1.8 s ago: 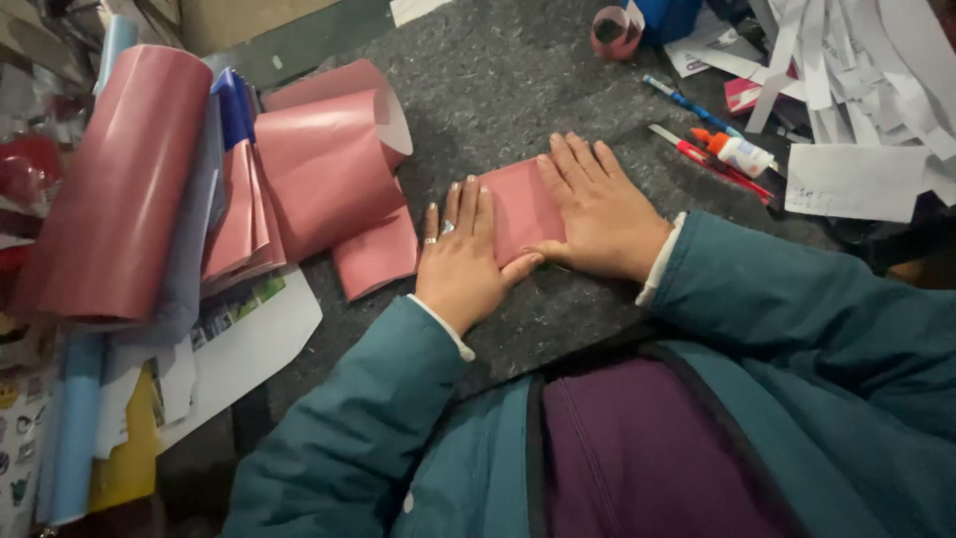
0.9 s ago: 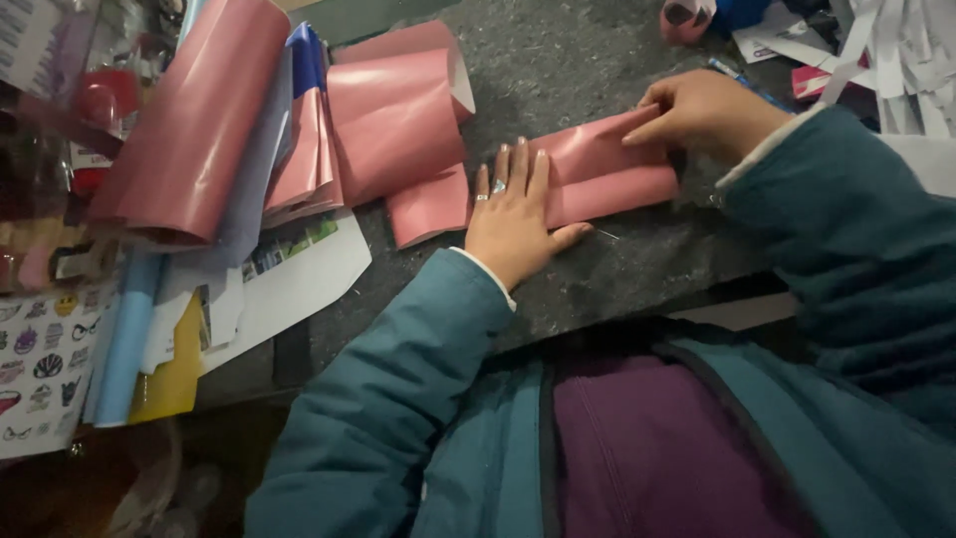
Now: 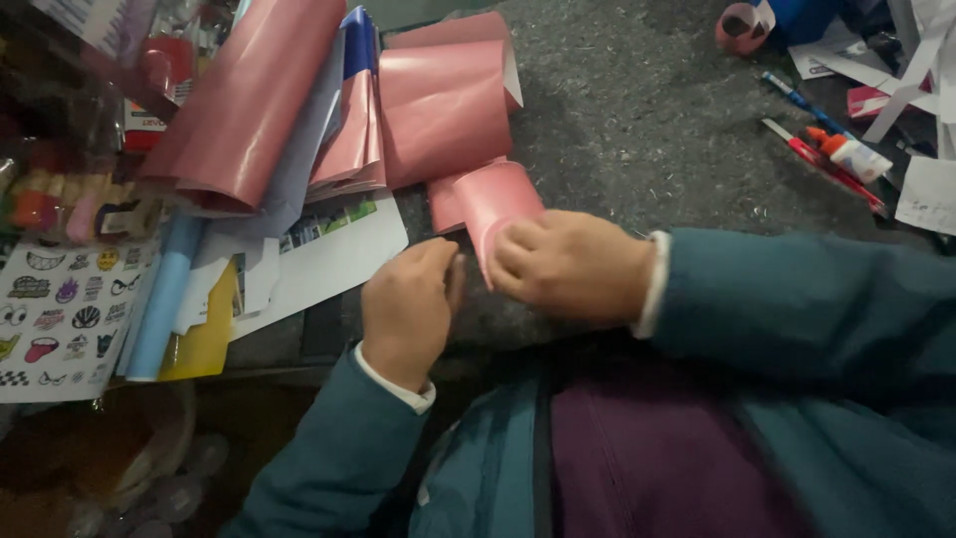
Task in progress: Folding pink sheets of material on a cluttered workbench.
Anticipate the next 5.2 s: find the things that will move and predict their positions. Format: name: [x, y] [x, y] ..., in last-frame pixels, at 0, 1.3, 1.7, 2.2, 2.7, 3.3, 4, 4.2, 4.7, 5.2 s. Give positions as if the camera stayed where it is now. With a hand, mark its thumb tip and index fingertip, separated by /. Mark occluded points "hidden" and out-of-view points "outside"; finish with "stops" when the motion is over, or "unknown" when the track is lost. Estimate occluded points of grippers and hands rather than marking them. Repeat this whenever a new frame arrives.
folded pink sheet: [500, 209] [473, 169] stops
pink sheet with white back: [444, 112] [432, 78] [445, 70] [484, 59] [560, 21] [606, 169] [622, 164] [622, 167] [616, 152] [625, 153]
left hand: [461, 261]/[453, 267] [529, 256]/[495, 191] [527, 256]/[495, 191] [522, 253]/[494, 191] [520, 254]/[491, 190] [574, 237]/[561, 175] [614, 235]/[616, 190] [618, 233]/[630, 185] [632, 253]/[630, 195] [642, 253]/[635, 192]
right hand: [523, 289]/[494, 269] [474, 14]/[479, 15] [481, 18]/outside [522, 7]/outside [626, 9]/outside [672, 243]/[622, 242] [666, 127]/[674, 74] [665, 112]/[669, 91] [662, 162]/[659, 151] [669, 191]/[665, 171]

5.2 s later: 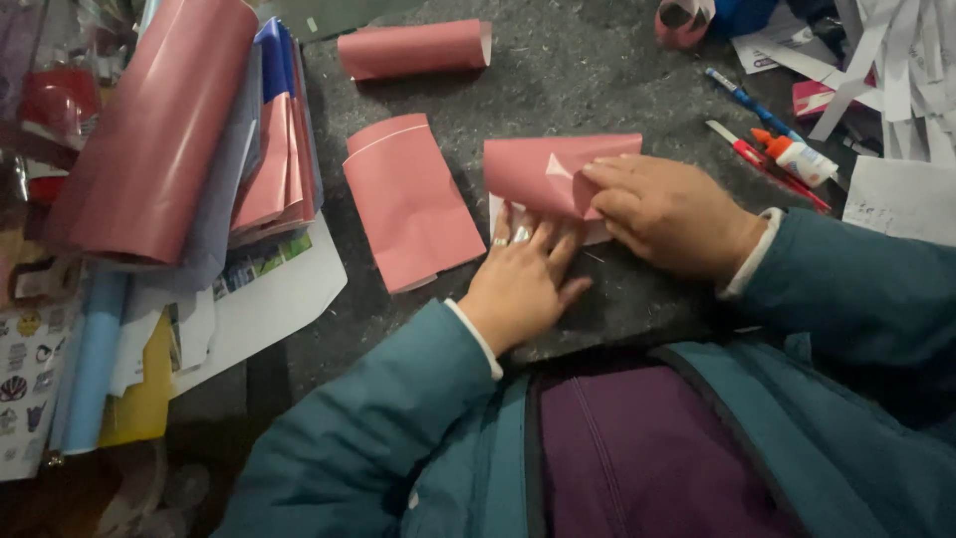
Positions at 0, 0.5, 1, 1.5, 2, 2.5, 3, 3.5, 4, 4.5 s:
left hand: [586, 284]/[574, 221] [576, 325]/[574, 259] [581, 320]/[579, 254] [581, 319]/[580, 253] [581, 318]/[579, 253] [554, 279]/[543, 236] [558, 275]/[546, 239] [546, 282]/[574, 232] stops
right hand: [605, 223]/[598, 204] [581, 216]/[557, 189] [598, 232]/[591, 219] [601, 237]/[596, 224] [600, 236]/[585, 220] [604, 240]/[588, 224] [601, 250]/[587, 227] [647, 202]/[619, 187] [641, 192]/[615, 180] [635, 188]/[613, 176]

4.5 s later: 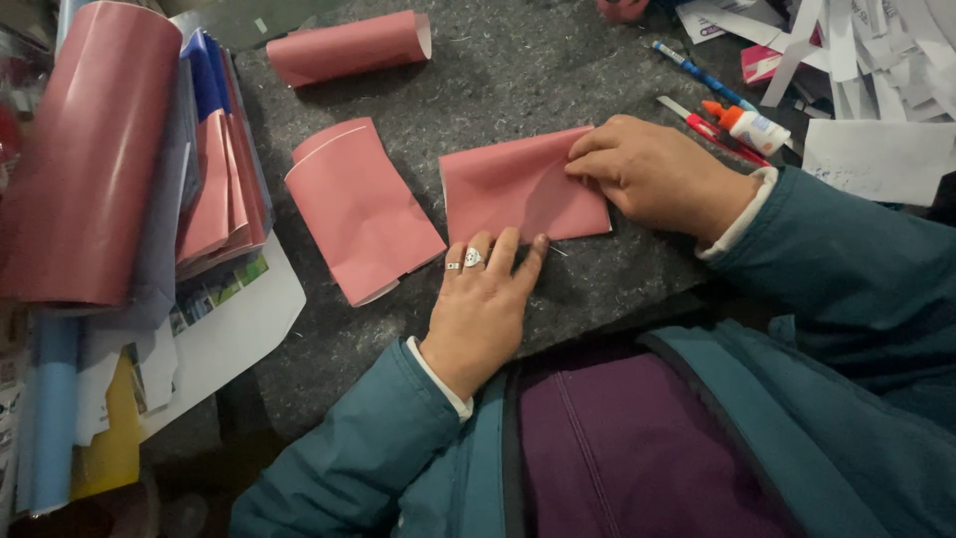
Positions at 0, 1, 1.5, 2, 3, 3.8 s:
right hand: [596, 182]/[572, 171] [589, 136]/[586, 111] [584, 135]/[588, 119] [583, 156]/[576, 114] [582, 162]/[577, 121] [541, 221]/[560, 128]

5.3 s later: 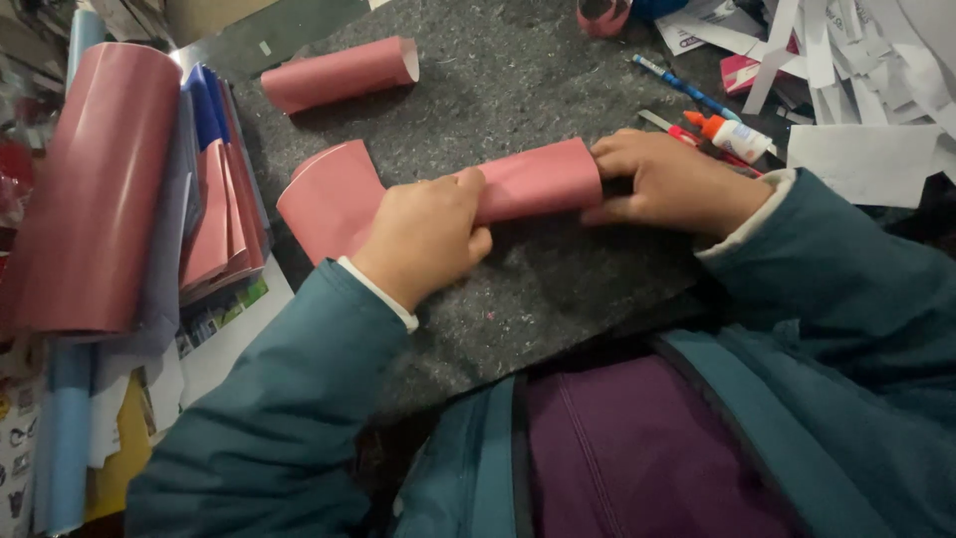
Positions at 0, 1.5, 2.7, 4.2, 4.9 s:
pink sheet with white back: [515, 185] [496, 161] [500, 160] [496, 179] [495, 168]
left hand: [481, 226]/[465, 201] [500, 190]/[471, 193] [498, 192]/[476, 185] [576, 286]/[532, 194] [578, 290]/[532, 193]
right hand: [593, 223]/[569, 185] [564, 180]/[595, 166] [551, 178]/[558, 160] [572, 214]/[587, 158] [544, 118]/[559, 134]

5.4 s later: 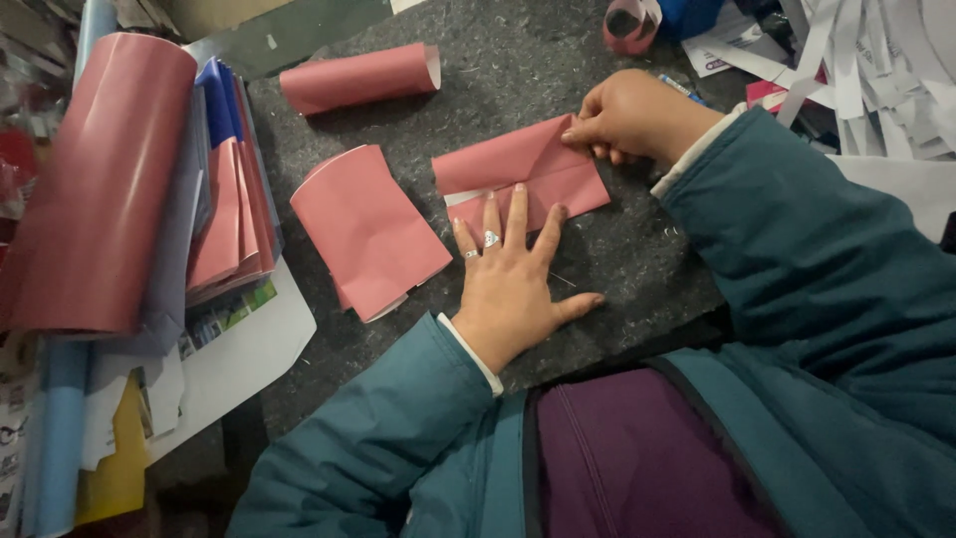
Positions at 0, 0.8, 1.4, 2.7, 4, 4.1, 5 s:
pink sheet with white back: [520, 176] [520, 181] [522, 182] [517, 181] [501, 201] [501, 200] [516, 184]
left hand: [597, 303]/[555, 203] [595, 309]/[558, 208] [596, 305]/[555, 205] [595, 307]/[546, 214] [605, 221]/[526, 144] [603, 221]/[519, 146] [560, 207]/[469, 159]
right hand: [567, 137]/[582, 146] [568, 147]/[584, 151] [569, 148]/[587, 152] [526, 226]/[518, 195] [542, 213]/[521, 144] [537, 209]/[524, 142] [547, 205]/[557, 123]

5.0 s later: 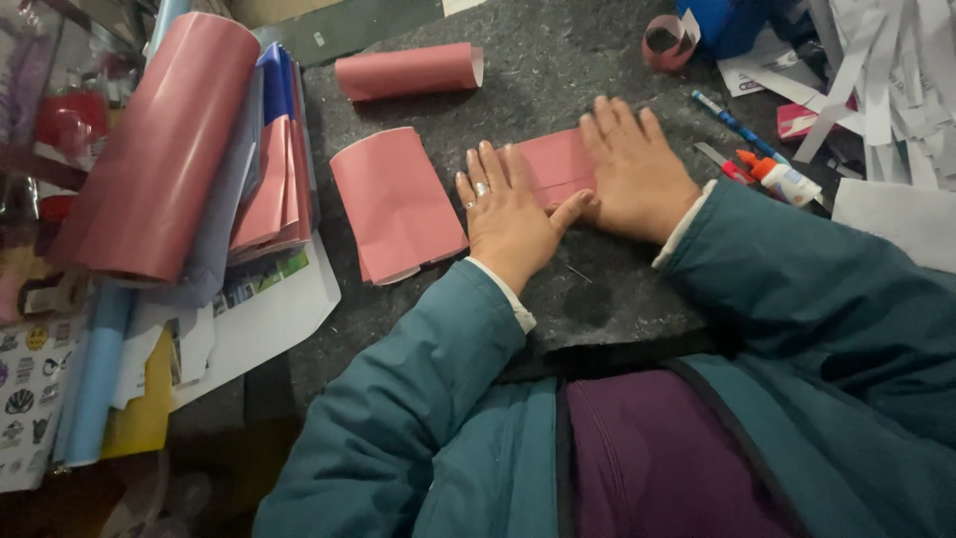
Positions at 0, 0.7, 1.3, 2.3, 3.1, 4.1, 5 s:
pink sheet with white back: [547, 170] [560, 171] [553, 115] [364, 213] [358, 192] stops
curled pink sheet: [409, 70] [409, 70] [409, 70] [414, 75] [520, 141] [528, 151] [591, 182]
left hand: [587, 197]/[502, 145] [588, 204]/[511, 141] [454, 300]/[410, 228] [474, 265]/[457, 220] [525, 223]/[502, 154] [490, 124]/[500, 111] [534, 169]/[556, 149]
right hand: [574, 196]/[590, 117] [592, 135]/[595, 122] [614, 80]/[613, 71] [479, 82]/[493, 38] [584, 79]/[577, 45] [638, 195]/[617, 164] [627, 143]/[614, 138]

